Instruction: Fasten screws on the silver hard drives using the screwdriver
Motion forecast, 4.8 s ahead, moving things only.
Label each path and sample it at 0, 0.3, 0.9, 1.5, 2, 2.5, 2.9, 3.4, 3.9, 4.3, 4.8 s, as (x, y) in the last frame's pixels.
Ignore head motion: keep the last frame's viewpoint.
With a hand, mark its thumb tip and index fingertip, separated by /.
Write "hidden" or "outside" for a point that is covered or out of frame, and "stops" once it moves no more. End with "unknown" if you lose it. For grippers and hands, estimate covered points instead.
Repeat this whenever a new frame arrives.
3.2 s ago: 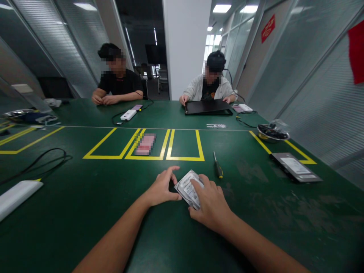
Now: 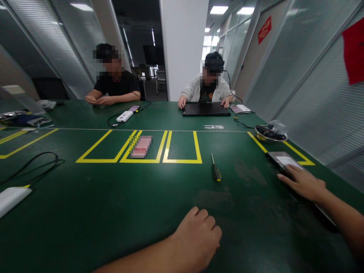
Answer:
left hand: (220, 246)/(214, 238) outside/(232, 268) outside/(231, 267) outside/(231, 265) outside/(233, 265) outside/(229, 265) outside/(229, 265) outside/(229, 266) outside/(229, 264) outside/(230, 265) outside/(229, 263)
right hand: (280, 172)/(284, 165) (279, 171)/(280, 164) (283, 168)/(284, 165) (276, 167)/(279, 162) (292, 182)/(291, 183) (293, 178)/(296, 185) (293, 178)/(294, 182) (292, 178)/(295, 181) (293, 179)/(294, 181) (290, 178)/(290, 181) (304, 194)/(308, 201)

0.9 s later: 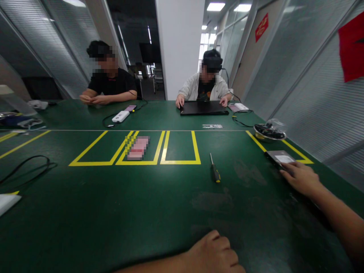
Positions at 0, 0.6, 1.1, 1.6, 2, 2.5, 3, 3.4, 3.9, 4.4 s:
left hand: outside/(231, 272) outside/(232, 271) outside/(233, 270) outside/(230, 271) outside/(230, 270) outside/(230, 272) outside/(230, 270) outside/(231, 270) outside/(229, 268) outside/(220, 262)
right hand: (282, 168)/(283, 164) (275, 166)/(278, 162) (292, 181)/(290, 183) (292, 178)/(295, 184) (292, 177)/(293, 182) (292, 177)/(294, 180) (292, 178)/(293, 180) (289, 178)/(289, 180) (304, 194)/(307, 200) (312, 202)/(316, 209)

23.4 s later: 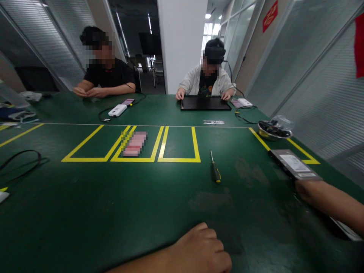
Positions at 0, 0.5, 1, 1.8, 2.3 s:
silver hard drive in antistatic bag: (295, 164) (291, 157) (288, 150) (184, 201) (174, 205)
left hand: outside/(221, 268) outside/(222, 267) outside/(225, 271) (175, 191)/(174, 186) (163, 193)/(164, 188)

